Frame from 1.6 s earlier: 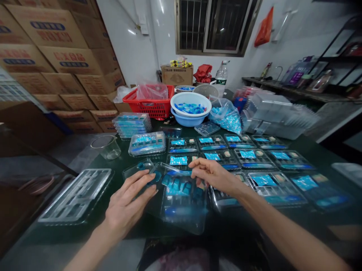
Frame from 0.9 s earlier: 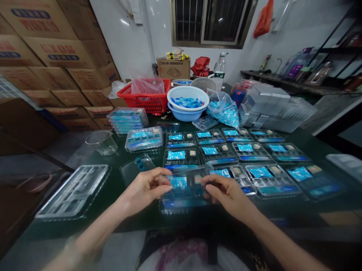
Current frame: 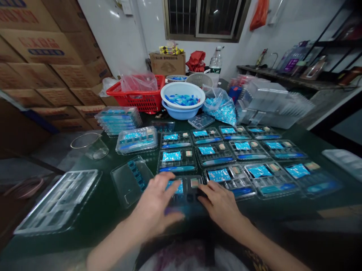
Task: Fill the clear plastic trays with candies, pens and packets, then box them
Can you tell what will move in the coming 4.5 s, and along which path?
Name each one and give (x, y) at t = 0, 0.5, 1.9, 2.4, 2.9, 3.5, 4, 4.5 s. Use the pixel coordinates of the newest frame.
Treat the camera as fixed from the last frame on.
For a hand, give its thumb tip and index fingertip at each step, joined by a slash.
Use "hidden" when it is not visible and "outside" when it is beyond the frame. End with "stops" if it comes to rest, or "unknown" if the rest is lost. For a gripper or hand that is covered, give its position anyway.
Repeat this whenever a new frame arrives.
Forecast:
clear tray with blue pen and packet: (184, 196) (183, 207) (146, 135) (144, 135) (137, 136) stops
clear lid with teal pieces: (184, 194) (183, 204) (145, 134) (144, 134) (136, 134) stops
clear tray with blue pen and packet: (177, 160) (177, 160) (177, 160) (177, 160) (177, 160) (175, 170) (173, 185) (173, 185)
clear lid with teal pieces: (133, 180) (133, 180) (133, 180) (133, 180) (133, 180) (121, 200) (120, 219) (123, 226)
left hand: (179, 210)/(180, 180) (179, 242)/(190, 189) (150, 142)/(154, 128) (147, 142)/(151, 128) (119, 168)/(127, 162) (121, 249)/(122, 232) (123, 260)/(126, 266) (90, 247)/(72, 226)
right hand: (203, 195)/(198, 188) (207, 203)/(198, 197) unknown

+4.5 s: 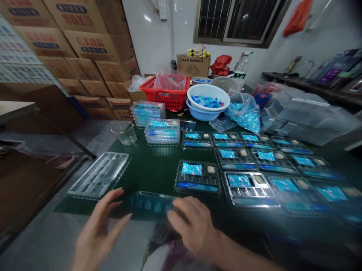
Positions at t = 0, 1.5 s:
clear tray with blue pen and packet: (197, 177) (178, 158)
clear lid with teal pieces: (152, 205) (178, 158)
left hand: (126, 215)/(115, 194) (168, 172)/(182, 140)
right hand: (180, 218)/(170, 214) (209, 170)/(206, 165)

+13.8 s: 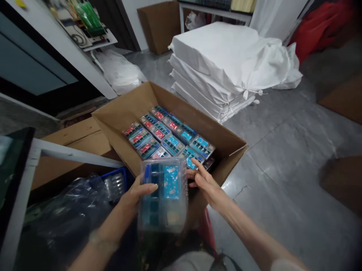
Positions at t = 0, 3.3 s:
right hand: (196, 176)/(194, 161) (188, 181)/(206, 180)

